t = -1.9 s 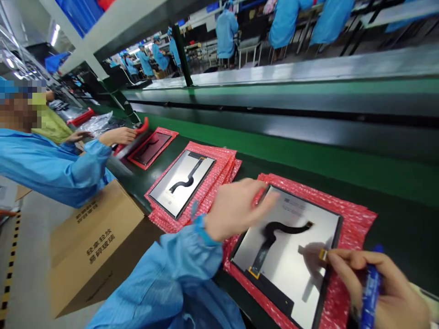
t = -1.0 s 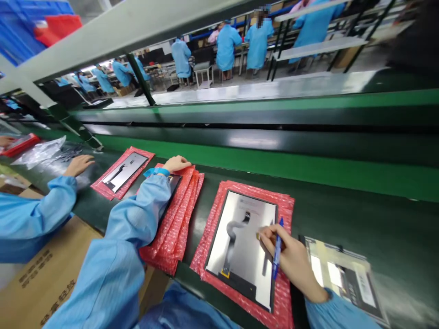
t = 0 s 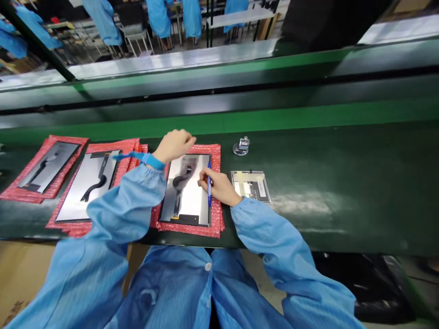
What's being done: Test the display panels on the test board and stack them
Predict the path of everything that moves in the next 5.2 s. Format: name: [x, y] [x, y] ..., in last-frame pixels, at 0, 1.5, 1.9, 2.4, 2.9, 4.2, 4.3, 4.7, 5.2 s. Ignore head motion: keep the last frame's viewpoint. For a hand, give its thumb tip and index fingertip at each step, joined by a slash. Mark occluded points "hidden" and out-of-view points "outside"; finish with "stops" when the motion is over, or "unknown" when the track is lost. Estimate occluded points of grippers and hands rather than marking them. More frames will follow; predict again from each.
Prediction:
blue marker pen: [209, 185] [215, 183] [215, 183] [217, 184] [213, 184] [216, 185] [216, 185] [219, 180] [191, 225]
orange test flex cable: hidden [204, 179] [204, 180] [203, 180] [204, 179] hidden hidden [206, 176] [215, 180]
left hand: [193, 147]/[191, 154] [202, 177]/[200, 189] [202, 177]/[199, 189] [201, 176]/[198, 188] [200, 179]/[200, 187] [201, 179]/[198, 193] [201, 179]/[199, 193] [184, 164]/[188, 172] [185, 170]/[170, 173]
right hand: [201, 182]/[201, 182] [201, 177]/[213, 180] [201, 178]/[212, 180] [201, 178]/[214, 179] [202, 178]/[211, 182] [201, 180]/[212, 182] [201, 181]/[212, 182] [208, 172]/[213, 172] [184, 224]/[177, 200]

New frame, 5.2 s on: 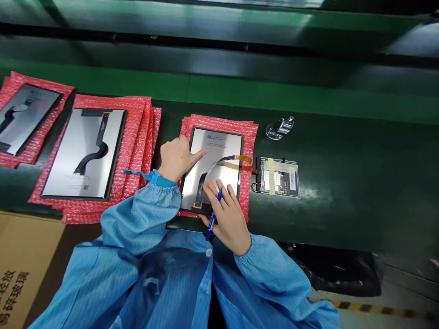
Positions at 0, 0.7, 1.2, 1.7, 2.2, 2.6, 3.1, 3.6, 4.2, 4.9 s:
tablet display panel: [213, 171] hidden hidden hidden [209, 142] [214, 142] [218, 146] [222, 151] [230, 150] [232, 167]
blue marker pen: [214, 215] [259, 228] [307, 242] [301, 177] [263, 217] [276, 213] [276, 207] [299, 109] [337, 190] hidden
clear protective film: hidden hidden hidden hidden [209, 142] [214, 142] [218, 146] [223, 150] [223, 151] hidden
left hand: [208, 149]/[186, 150] [212, 142]/[208, 156] unknown

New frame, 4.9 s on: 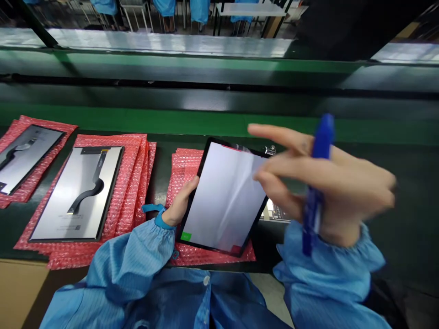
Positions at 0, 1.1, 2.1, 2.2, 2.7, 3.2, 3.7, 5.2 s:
tablet display panel: [223, 198] [222, 188] [225, 193] [224, 194] [224, 193] [217, 186] [213, 183] [206, 177]
blue marker pen: hidden [269, 137] [251, 140] [251, 140] [250, 141] [292, 132] [233, 204] [294, 213]
clear protective film: hidden [194, 150] [175, 143] [175, 144] [176, 145] [220, 186] [214, 184] [206, 177]
left hand: [200, 176]/[211, 183] [191, 165]/[202, 162] [191, 167]/[197, 162] [192, 168]/[200, 165] [191, 168]/[202, 167] [189, 163]/[200, 159] [186, 161]/[200, 158] [174, 156]/[191, 157]

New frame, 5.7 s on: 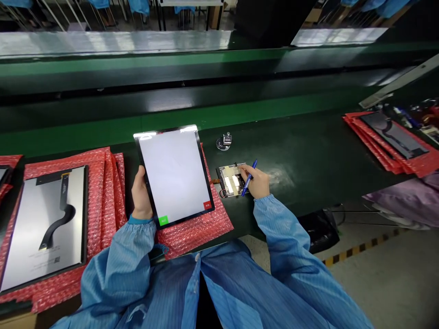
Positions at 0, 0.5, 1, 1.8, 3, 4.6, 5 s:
tablet display panel: [176, 176] [175, 176] [185, 218] [190, 204] stops
blue marker pen: [249, 178] [247, 177] [223, 157] [233, 180] [230, 186] [231, 181] [232, 185]
clear protective film: [176, 176] [175, 176] [186, 218] hidden hidden hidden hidden
left hand: [142, 164]/[155, 159] [143, 164]/[156, 159] [163, 206]/[150, 184] [211, 194]/[214, 199] [212, 191]/[209, 197] [158, 204]/[155, 209] [147, 206]/[150, 217]
right hand: [242, 168]/[238, 167] [242, 167]/[238, 167] [207, 171]/[202, 174] [212, 186]/[218, 181] [211, 193]/[220, 184] [211, 179]/[223, 180] [210, 181]/[220, 182]

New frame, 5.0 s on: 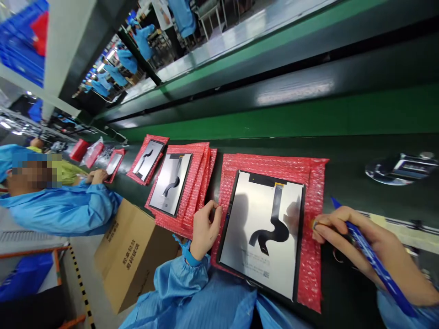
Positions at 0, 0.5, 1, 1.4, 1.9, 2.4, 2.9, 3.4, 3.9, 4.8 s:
tablet display panel: [263, 231] [206, 205] [170, 183] stops
blue marker pen: [374, 260] [414, 275] outside [290, 267] [312, 273] [344, 236] [341, 227] [346, 238] [333, 239] [330, 239]
red bubble wrap sleeve: [269, 228] [206, 197] [172, 179] stops
orange test flex cable: [316, 225] [310, 222] [303, 219] [303, 219] [303, 219] [300, 219] [307, 208] [306, 214] [300, 221] [298, 224]
black display ribbon cable: hidden [247, 206] [247, 206] [252, 199] [252, 199] [256, 204] [251, 210] [259, 209] stops
left hand: [221, 205]/[220, 216] [183, 192]/[181, 191] [148, 174]/[144, 174] [249, 205]/[253, 200] [247, 203]/[250, 201] [285, 202]/[266, 206] [258, 222]/[287, 215] [284, 202]/[283, 203] [293, 216]/[288, 219] [299, 218]/[286, 222]

